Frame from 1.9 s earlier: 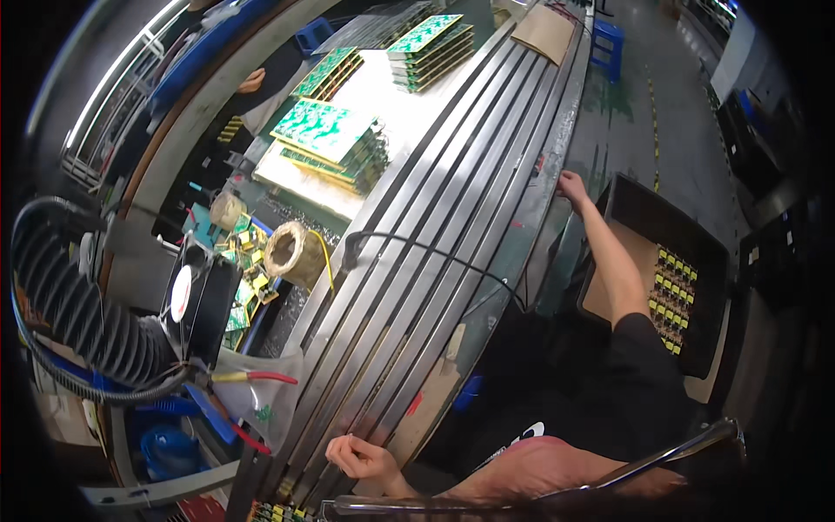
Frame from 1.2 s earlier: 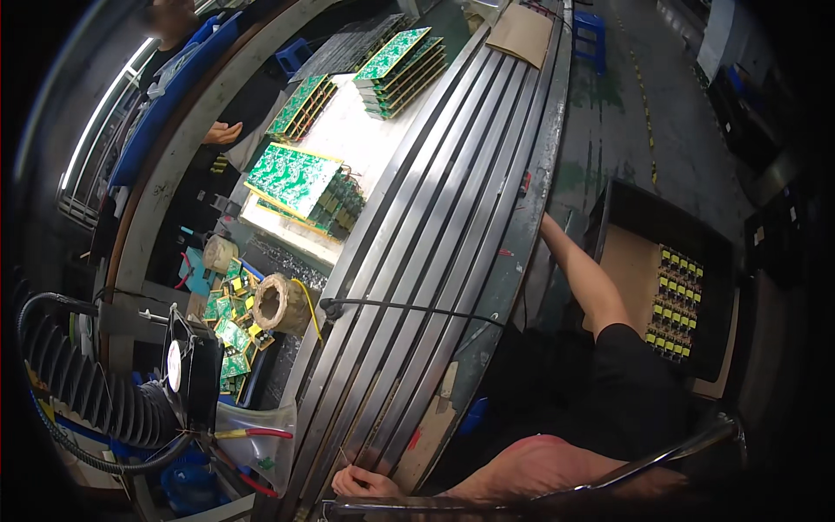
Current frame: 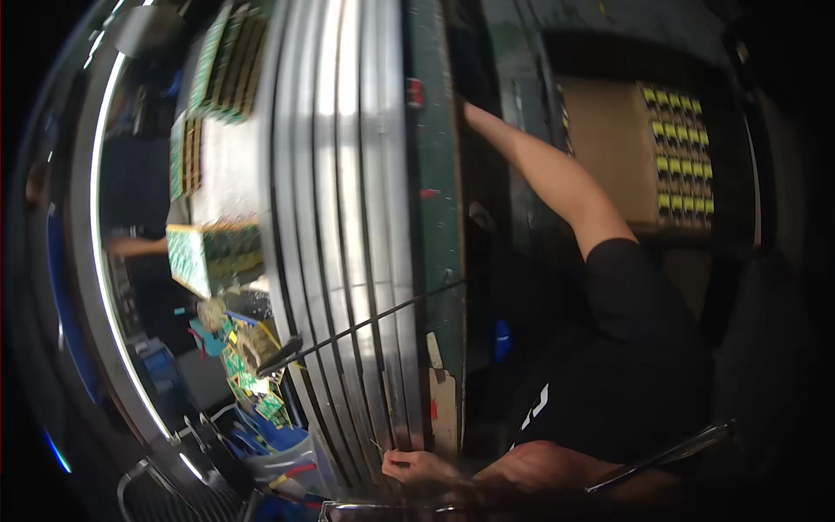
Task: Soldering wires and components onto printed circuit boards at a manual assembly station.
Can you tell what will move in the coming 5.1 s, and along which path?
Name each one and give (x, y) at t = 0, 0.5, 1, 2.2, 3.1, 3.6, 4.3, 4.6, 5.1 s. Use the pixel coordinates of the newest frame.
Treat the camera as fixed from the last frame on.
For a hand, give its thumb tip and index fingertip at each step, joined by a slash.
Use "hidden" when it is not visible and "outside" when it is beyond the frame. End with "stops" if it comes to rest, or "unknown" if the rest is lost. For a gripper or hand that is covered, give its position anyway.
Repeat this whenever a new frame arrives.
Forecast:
stack of green circuit board panels: (394, 514) (394, 514) (394, 514) (394, 514) outside (403, 517) (396, 498) (392, 495) (385, 502)
left hand: (385, 462)/(391, 460) (374, 459)/(381, 455) (367, 455)/(377, 453) (386, 441)/(388, 438) outside outside (400, 515)/(395, 510) (395, 513)/(391, 507) (389, 514)/(388, 507)
right hand: (418, 84)/(409, 90) (393, 98)/(397, 104) (391, 108)/(394, 114) (421, 85)/(404, 72) (475, 79)/(468, 71) (387, 336)/(361, 332) (362, 172)/(340, 161) (360, 185)/(336, 174) (365, 329)/(340, 323)

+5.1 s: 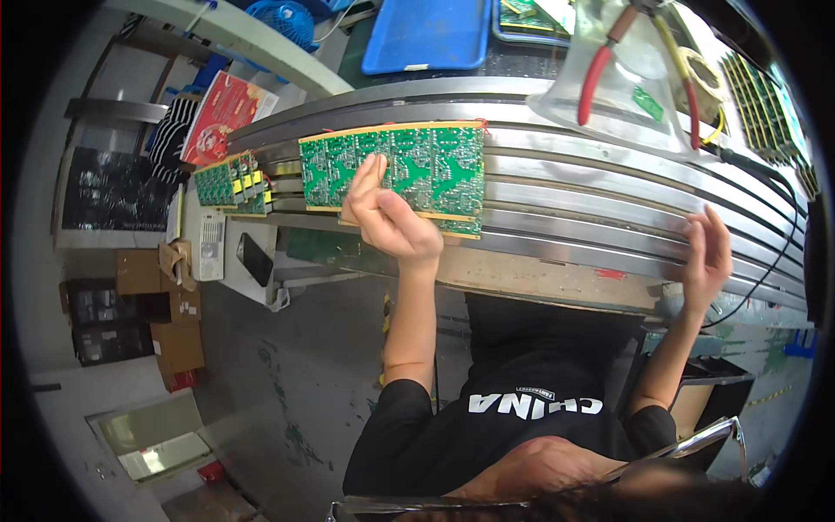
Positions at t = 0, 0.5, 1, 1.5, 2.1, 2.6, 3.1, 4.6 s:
stack of green circuit board panels: (394, 174) (474, 172) (494, 174) (513, 167) (566, 181) (560, 186) stops
black soldering iron: (744, 163) (744, 163) (744, 163) (744, 163) (721, 154) (744, 245) (709, 280) (695, 299)
thin solder wire: hidden hidden hidden hidden hidden (617, 198) (610, 206) (617, 251)
left hand: (386, 189)/(398, 186) (523, 205)/(516, 206) (399, 206)/(401, 187) (392, 198)/(394, 174) (529, 220)/(551, 210) (582, 206)/(599, 204) (576, 225)/(590, 220) (583, 266)/(596, 265)
right hand: (697, 228)/(705, 205) (591, 216)/(600, 170) (569, 222)/(587, 180) (604, 210)/(622, 178) (720, 158)/(728, 146) (749, 264)/(749, 238) (705, 313)/(709, 281) (693, 326)/(696, 297)

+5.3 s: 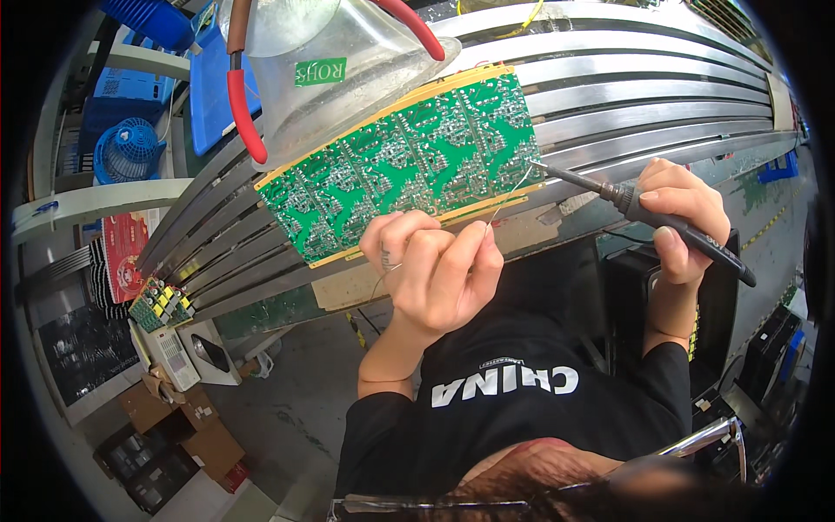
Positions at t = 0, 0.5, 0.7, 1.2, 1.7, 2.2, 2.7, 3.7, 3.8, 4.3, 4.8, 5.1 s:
black soldering iron: (639, 209) (661, 212) (649, 212) (643, 213) (625, 236) (615, 227) (619, 233) (611, 230) (608, 230) (592, 228) (579, 224) (575, 226)
thin solder wire: (506, 200) (489, 208) (507, 201) (506, 196) (487, 218) (490, 212) (457, 213) (485, 217) (481, 224) (459, 218) (463, 209) (465, 207)
left hand: (474, 235)/(484, 229) (459, 244)/(467, 240) (474, 235)/(482, 233) (477, 227)/(485, 229) (458, 251)/(466, 248) (459, 247)/(469, 240) (427, 255)/(433, 245) (458, 253)/(463, 248) (449, 259)/(452, 254) (432, 253)/(436, 247) (438, 246)/(443, 239) (439, 245)/(443, 237)
right hand: (651, 237)/(640, 200) (662, 247)/(653, 206) (656, 240)/(646, 200) (648, 242)/(636, 201) (637, 265)/(628, 229) (628, 259)/(616, 223) (642, 261)/(630, 228) (628, 263)/(617, 229) unknown

